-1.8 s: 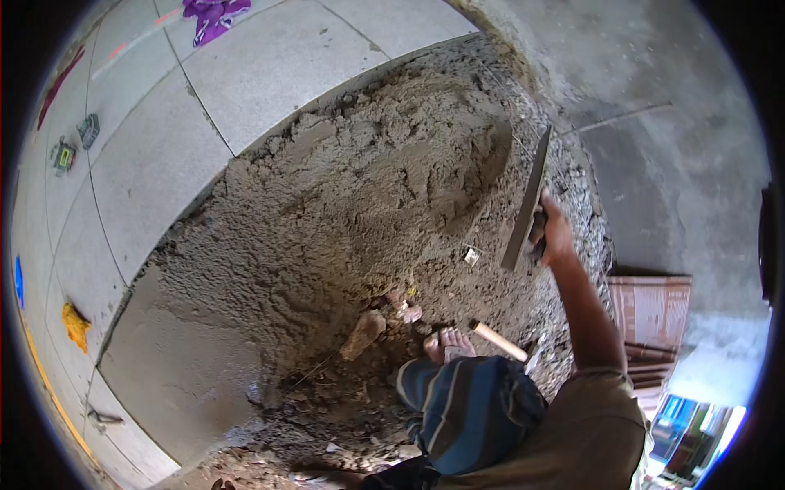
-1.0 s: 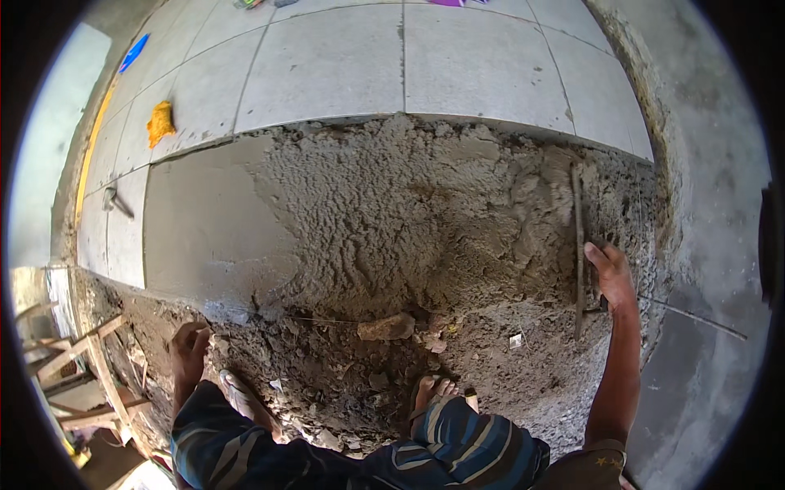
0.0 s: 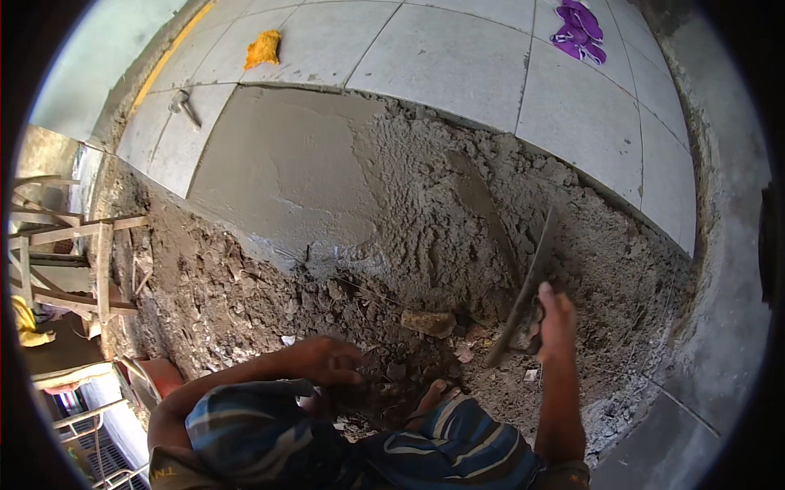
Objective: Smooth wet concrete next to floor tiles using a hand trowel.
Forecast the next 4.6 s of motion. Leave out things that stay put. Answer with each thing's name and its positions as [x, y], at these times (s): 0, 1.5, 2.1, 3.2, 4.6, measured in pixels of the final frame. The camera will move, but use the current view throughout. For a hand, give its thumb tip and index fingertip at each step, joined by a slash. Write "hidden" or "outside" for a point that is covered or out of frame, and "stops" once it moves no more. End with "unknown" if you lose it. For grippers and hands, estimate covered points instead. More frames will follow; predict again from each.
rectangular steel hand trowel: [526, 289] [397, 172] [389, 124] [371, 171] [396, 177]
left hand: [357, 381]/[362, 365] [370, 389]/[375, 375] [370, 389]/[373, 376] [368, 384]/[367, 372] [365, 381]/[368, 370]
right hand: [544, 282]/[538, 297] [400, 166]/[421, 166] [379, 110]/[403, 105] [367, 175]/[381, 182] [404, 153]/[408, 169]

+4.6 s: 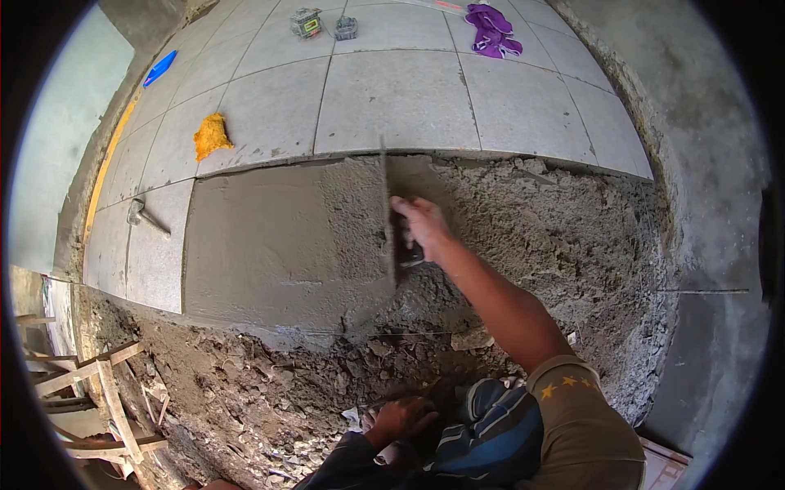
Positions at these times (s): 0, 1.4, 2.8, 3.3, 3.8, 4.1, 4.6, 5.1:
rectangular steel hand trowel: [391, 223] [413, 221] [495, 236] [380, 248] [413, 197] [395, 241] [422, 269] [398, 260]
right hand: [392, 198]/[400, 212] [405, 218]/[403, 222] [501, 217]/[493, 225] [372, 241]/[372, 245] [396, 182]/[406, 173] [392, 245]/[399, 232] [429, 278]/[436, 263] [392, 253]/[400, 240]

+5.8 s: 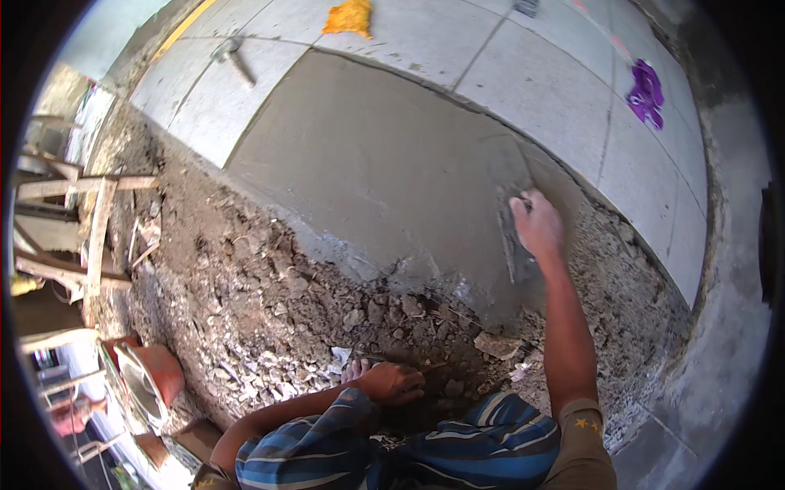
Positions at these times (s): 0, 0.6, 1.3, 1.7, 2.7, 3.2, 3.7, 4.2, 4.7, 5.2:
rectangular steel hand trowel: [512, 211] [402, 189] [562, 245] [495, 149] [633, 333] [606, 279] [564, 252] [617, 254] [600, 244] [595, 220]
right hand: [515, 200]/[523, 194] [401, 203]/[409, 198] [571, 239]/[577, 241] [492, 132]/[513, 138] [645, 329]/[638, 350] [612, 268]/[611, 284] [571, 242]/[578, 249] [622, 230]/[630, 249] [601, 227]/[614, 245] [592, 201]/[604, 215]

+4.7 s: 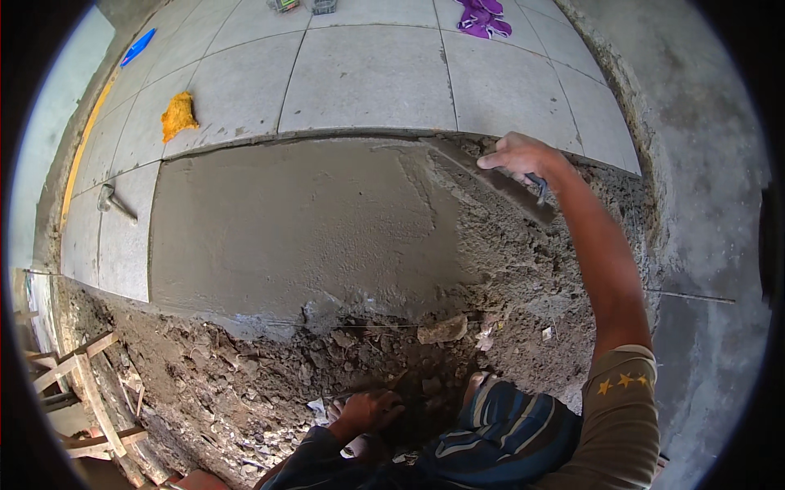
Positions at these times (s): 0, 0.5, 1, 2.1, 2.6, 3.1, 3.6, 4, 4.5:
rectangular steel hand trowel: [493, 180] [473, 161] [372, 186] [407, 201] [384, 188] [319, 196] [472, 192] [381, 168] [426, 136]
right hand: [483, 164]/[509, 171] [459, 146]/[481, 150] [379, 183]/[396, 176] [403, 193]/[419, 194] [384, 182]/[400, 178] [329, 197]/[341, 193] [466, 186]/[481, 189] [379, 157]/[402, 147] [412, 128]/[426, 122]

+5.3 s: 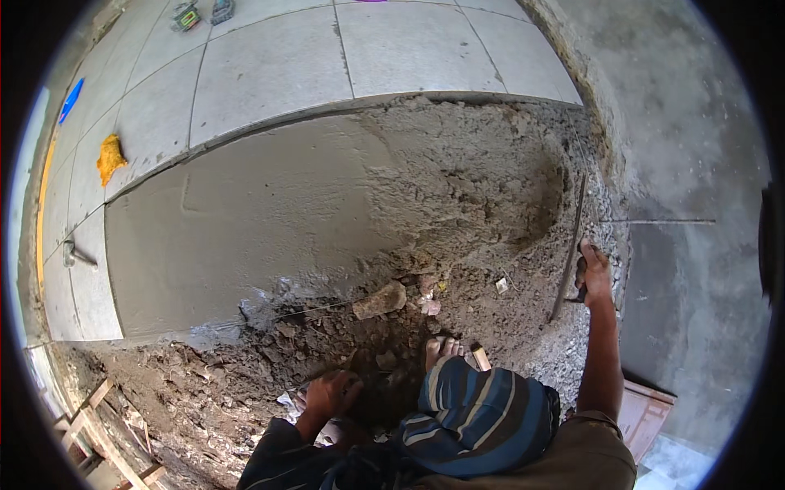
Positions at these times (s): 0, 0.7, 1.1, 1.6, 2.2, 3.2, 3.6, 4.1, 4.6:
rectangular steel hand trowel: [573, 251] [445, 225] [359, 241] [308, 269] [312, 268] [316, 265] [427, 206] [298, 255] [262, 289]
left hand: [361, 386]/[351, 380] [362, 384]/[355, 378] [334, 338]/[337, 340] [313, 308]/[318, 313] [306, 307]/[311, 305] [345, 343]/[352, 337] [345, 366]/[345, 356] [353, 387]/[346, 378] [358, 384]/[349, 372]
right hand: [586, 240]/[582, 257] [448, 208]/[455, 221] [355, 233]/[371, 233] [314, 268]/[326, 250] [329, 273]/[339, 257] [318, 280]/[327, 257] [430, 206]/[443, 192] [294, 245]/[307, 248] [266, 301]/[276, 286]

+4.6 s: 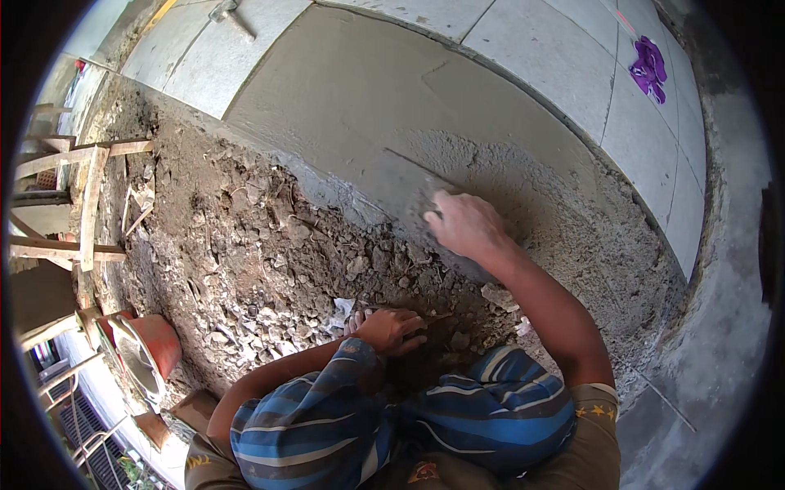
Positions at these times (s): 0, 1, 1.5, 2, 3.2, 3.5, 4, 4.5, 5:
rectangular steel hand trowel: [432, 202] [480, 186] [508, 192] [495, 208] [444, 173] [423, 196] [492, 177] [416, 146] [587, 259]
left hand: [423, 340]/[423, 325] [424, 337]/[422, 324] [429, 337]/[425, 325] [425, 323]/[422, 310] [428, 334]/[426, 322] [423, 334]/[421, 323] [428, 334]/[426, 323] [417, 335]/[416, 324] [421, 334]/[420, 321]
right hand: [430, 214]/[443, 210] [473, 182]/[482, 177] [508, 191]/[517, 186] [490, 223]/[502, 207] [451, 168]/[459, 166] [420, 196]/[432, 181] [500, 191]/[501, 170] [395, 152]/[393, 150] [585, 259]/[580, 254]

